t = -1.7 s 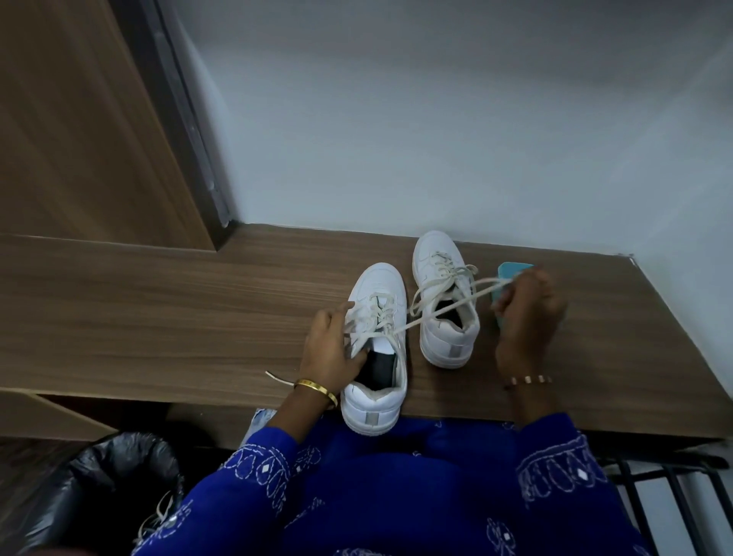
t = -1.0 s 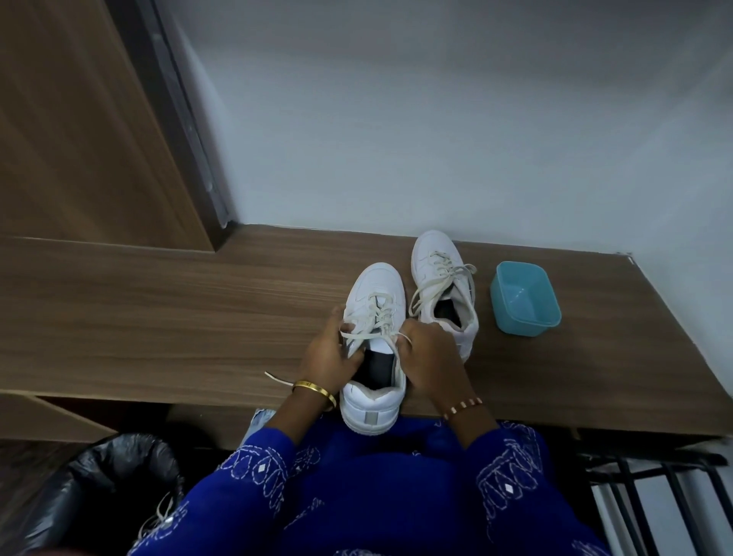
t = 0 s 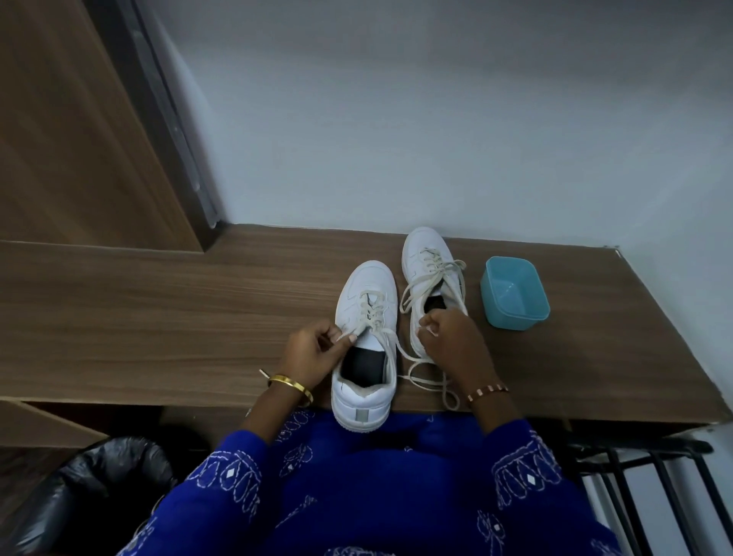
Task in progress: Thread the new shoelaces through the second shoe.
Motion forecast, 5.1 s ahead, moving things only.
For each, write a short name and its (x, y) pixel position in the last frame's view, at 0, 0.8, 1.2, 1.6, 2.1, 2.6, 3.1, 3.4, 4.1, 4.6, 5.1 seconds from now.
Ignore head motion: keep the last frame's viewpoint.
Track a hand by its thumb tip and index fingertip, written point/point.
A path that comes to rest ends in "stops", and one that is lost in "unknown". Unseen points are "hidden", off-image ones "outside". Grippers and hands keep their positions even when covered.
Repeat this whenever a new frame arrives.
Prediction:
off-white shoelace: (372, 324) (365, 316) (368, 307) (369, 289) (378, 272) (374, 290) (374, 278) (367, 292) (370, 301) (371, 302) (372, 290)
left hand: (353, 338)/(339, 348) (340, 285)/(356, 293) (345, 238)/(356, 254) (359, 176)/(354, 202) (359, 190)/(358, 209) (367, 245)/(376, 270) (391, 254)/(401, 281) (373, 248)/(383, 272) (365, 275)/(378, 266) (363, 270)/(373, 256) (364, 276)/(364, 266)
right hand: (420, 324)/(420, 326) (381, 303)/(376, 308) (401, 232)/(387, 240) (383, 215)/(371, 222) (392, 162)/(378, 184) (422, 99)/(399, 137) (349, 113)/(346, 150) (392, 249)/(386, 264) (391, 278)/(380, 284) (372, 283)/(361, 288) (426, 250)/(430, 259)

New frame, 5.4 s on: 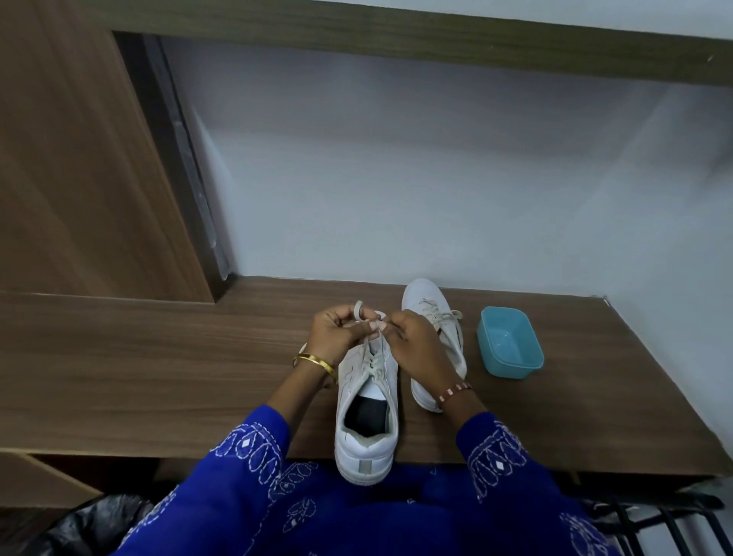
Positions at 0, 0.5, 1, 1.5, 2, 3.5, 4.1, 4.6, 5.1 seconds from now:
off-white shoelace: (372, 346) (372, 348) (370, 372) (369, 373) (370, 374) (377, 363) (378, 357) stops
left hand: (374, 328)/(374, 318) (342, 311)/(352, 320) (317, 331)/(322, 351) (329, 355)/(324, 365) (350, 371)/(353, 370) (373, 306)/(387, 313) (379, 311)/(388, 308) (394, 320)/(400, 309) (387, 313)/(395, 311)
right hand: (383, 323)/(381, 333) (401, 312)/(405, 328) (437, 345)/(436, 369) (402, 375)/(414, 368) (388, 384)/(394, 396) (415, 312)/(413, 325) (425, 322)/(434, 355) (396, 329)/(391, 330) (389, 331)/(389, 342)

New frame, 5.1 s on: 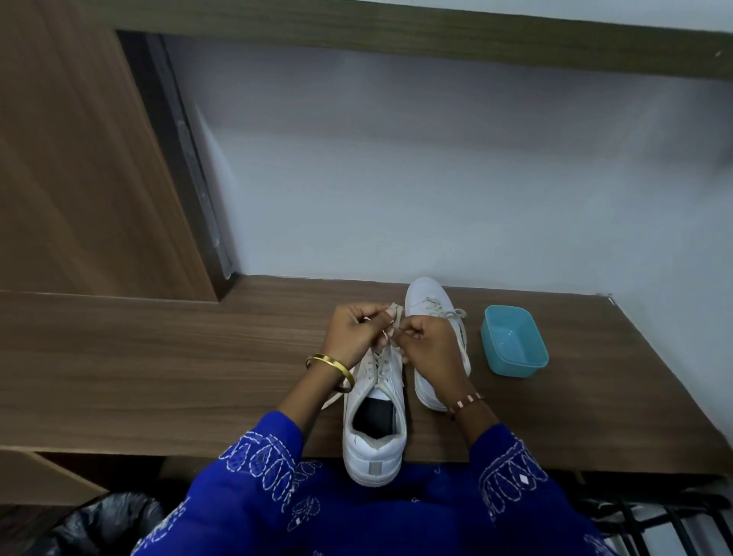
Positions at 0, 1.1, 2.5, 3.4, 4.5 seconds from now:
off-white shoelace: (383, 353) (383, 352) (378, 353) (386, 358) (383, 371)
left hand: (391, 311)/(399, 309) (374, 344)/(383, 364) (378, 332)/(382, 348) (385, 344)/(385, 368) (383, 367)/(395, 357)
right hand: (393, 330)/(393, 340) (409, 323)/(408, 329) (388, 336)/(386, 336) (408, 351)/(416, 310) (420, 339)/(405, 335)

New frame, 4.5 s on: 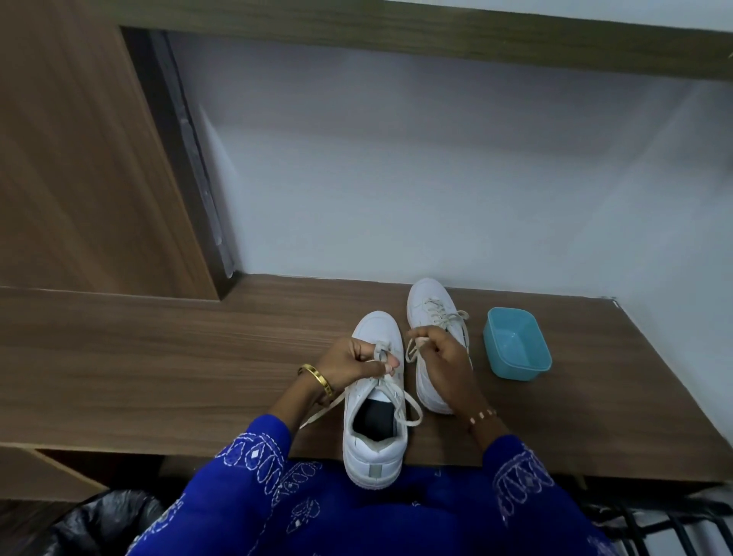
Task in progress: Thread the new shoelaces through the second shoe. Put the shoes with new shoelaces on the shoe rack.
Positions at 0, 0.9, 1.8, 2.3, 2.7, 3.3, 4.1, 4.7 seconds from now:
white sneaker: (374, 398) (374, 398) (374, 398) (374, 398) (370, 394) (371, 366) stops
white sneaker: (436, 337) (436, 337) (436, 337) (436, 337) (436, 337) (436, 337) (430, 352) (429, 357)
off-white shoelace: (385, 373) (381, 369) (377, 364) (376, 369) (374, 366) (372, 336) stops
left hand: (385, 369)/(396, 359) (377, 358)/(384, 354) (349, 366)/(353, 365) (342, 386)/(346, 376) (347, 373)/(345, 374) (352, 370)/(345, 342) (400, 402)/(386, 392) (393, 407)/(381, 413)
right hand: (422, 341)/(407, 337) (391, 365)/(376, 359) (410, 362)/(419, 367) (408, 363)/(417, 353) (381, 410)/(398, 400) (390, 377)/(397, 372) (415, 387)/(415, 376) (409, 391)/(414, 383)

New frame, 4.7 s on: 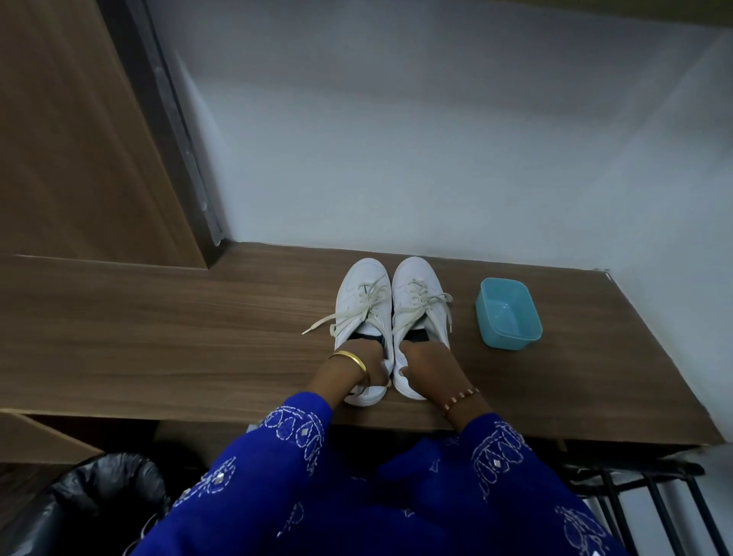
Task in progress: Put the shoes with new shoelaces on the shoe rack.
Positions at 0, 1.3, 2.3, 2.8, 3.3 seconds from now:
white sneaker: (363, 329) (365, 315) (677, 262) outside outside
white sneaker: (420, 324) (426, 312) outside outside outside
left hand: (384, 374)/(371, 380) (386, 354)/(374, 346) (684, 337)/(667, 310) outside outside
right hand: (400, 359)/(405, 351) (401, 339)/(403, 334) (724, 329)/(725, 339) outside outside

